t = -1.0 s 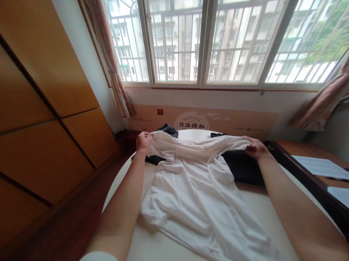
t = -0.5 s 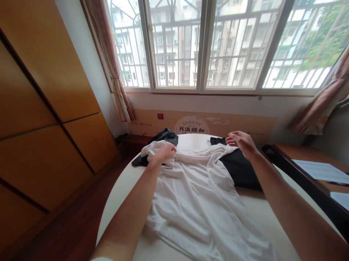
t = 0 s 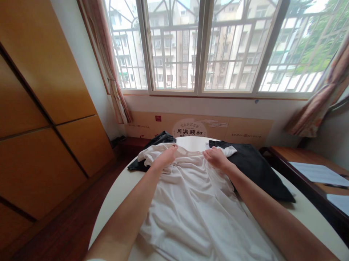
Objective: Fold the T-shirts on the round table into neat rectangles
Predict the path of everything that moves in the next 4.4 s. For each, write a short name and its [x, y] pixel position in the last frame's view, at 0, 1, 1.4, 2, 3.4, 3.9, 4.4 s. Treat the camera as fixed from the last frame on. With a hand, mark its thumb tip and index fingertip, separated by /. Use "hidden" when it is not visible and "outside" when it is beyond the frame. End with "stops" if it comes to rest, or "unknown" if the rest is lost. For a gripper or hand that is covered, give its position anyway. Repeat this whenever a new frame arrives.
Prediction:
white T-shirt: [191, 197] [190, 191] [189, 190] [187, 193] [187, 198] stops
left hand: [172, 156]/[179, 148] [169, 143]/[170, 143] [174, 143]/[172, 138] [178, 162]/[176, 154] outside/[169, 225] [162, 156]/[159, 148] [148, 151]/[141, 151]
right hand: [204, 153]/[207, 159] [207, 141]/[209, 142] [203, 144]/[204, 141] [190, 154]/[196, 147] unknown

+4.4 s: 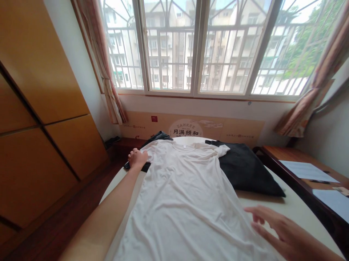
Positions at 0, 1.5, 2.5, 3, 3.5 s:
white T-shirt: [185, 197] [186, 197] [185, 191] stops
left hand: [144, 151]/[137, 151] [135, 145]/[131, 149] [161, 141]/[163, 141] [161, 143]/[163, 143] [161, 139]/[161, 137]

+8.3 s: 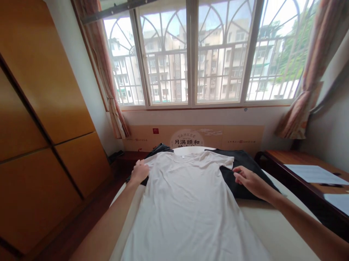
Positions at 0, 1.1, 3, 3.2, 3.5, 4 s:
right hand: [235, 173]/[234, 174] [225, 155]/[229, 149] [196, 150]/[197, 144] unknown

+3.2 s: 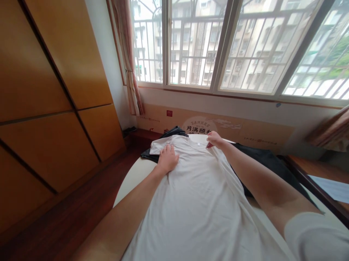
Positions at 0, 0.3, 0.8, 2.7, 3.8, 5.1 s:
white T-shirt: [195, 191] [191, 193] [194, 193] [202, 196] [205, 186] [197, 188]
left hand: [177, 154]/[172, 145] [178, 155]/[173, 145] [177, 155]/[173, 145] [206, 158]/[202, 152] [217, 148]/[214, 146] [201, 144]/[201, 143]

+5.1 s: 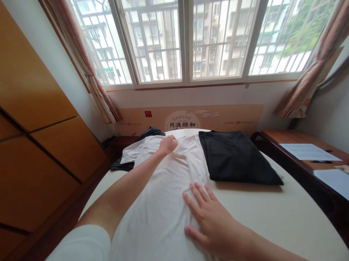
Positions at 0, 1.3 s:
white T-shirt: [170, 190] [178, 186]
left hand: [174, 142]/[174, 141] [193, 138]/[194, 135]
right hand: [185, 231]/[182, 194] [180, 256]/[167, 234]

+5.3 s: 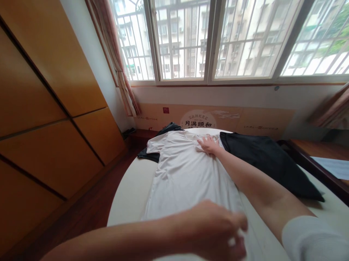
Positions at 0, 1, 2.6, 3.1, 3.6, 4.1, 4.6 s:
white T-shirt: [191, 183] [194, 184] [192, 189] [191, 187] [189, 187] [188, 183] [205, 187]
left hand: [239, 247]/[246, 236] [198, 142]/[195, 135] [156, 142]/[154, 141] [153, 139]/[152, 138] [152, 137]/[149, 138] [162, 125]/[161, 129] [208, 130]/[206, 129]

